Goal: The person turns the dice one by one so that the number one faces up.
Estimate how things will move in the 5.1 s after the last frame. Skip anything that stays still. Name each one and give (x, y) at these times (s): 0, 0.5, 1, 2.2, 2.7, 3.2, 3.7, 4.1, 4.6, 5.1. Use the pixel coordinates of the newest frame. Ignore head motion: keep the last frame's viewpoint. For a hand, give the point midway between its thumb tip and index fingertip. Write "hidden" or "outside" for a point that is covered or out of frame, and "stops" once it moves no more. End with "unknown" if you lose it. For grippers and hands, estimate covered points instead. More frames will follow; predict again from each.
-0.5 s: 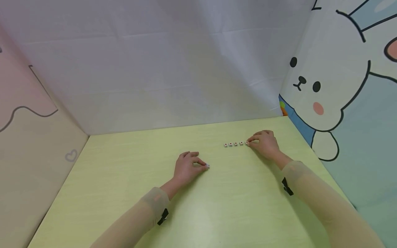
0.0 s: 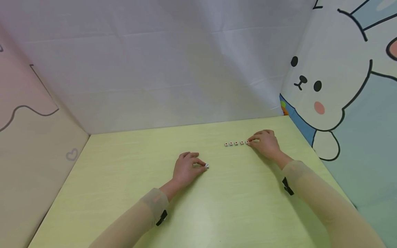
small white die: (207, 166) (207, 167) (207, 167) (207, 166) (207, 160) (207, 154) (206, 162) (205, 164) stops
left hand: (205, 168) (203, 166) (203, 166) (205, 167) (204, 162) (205, 157) (203, 164) (203, 166) stops

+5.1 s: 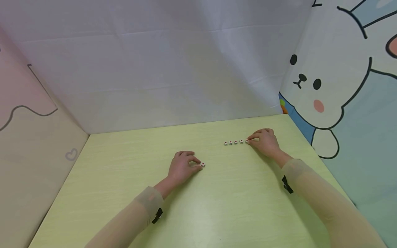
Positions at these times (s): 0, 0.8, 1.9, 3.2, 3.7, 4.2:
small white die: (203, 165) (203, 164) (212, 142) (219, 144) stops
left hand: (200, 166) (201, 165) (211, 143) (217, 145) (217, 144) (210, 134)

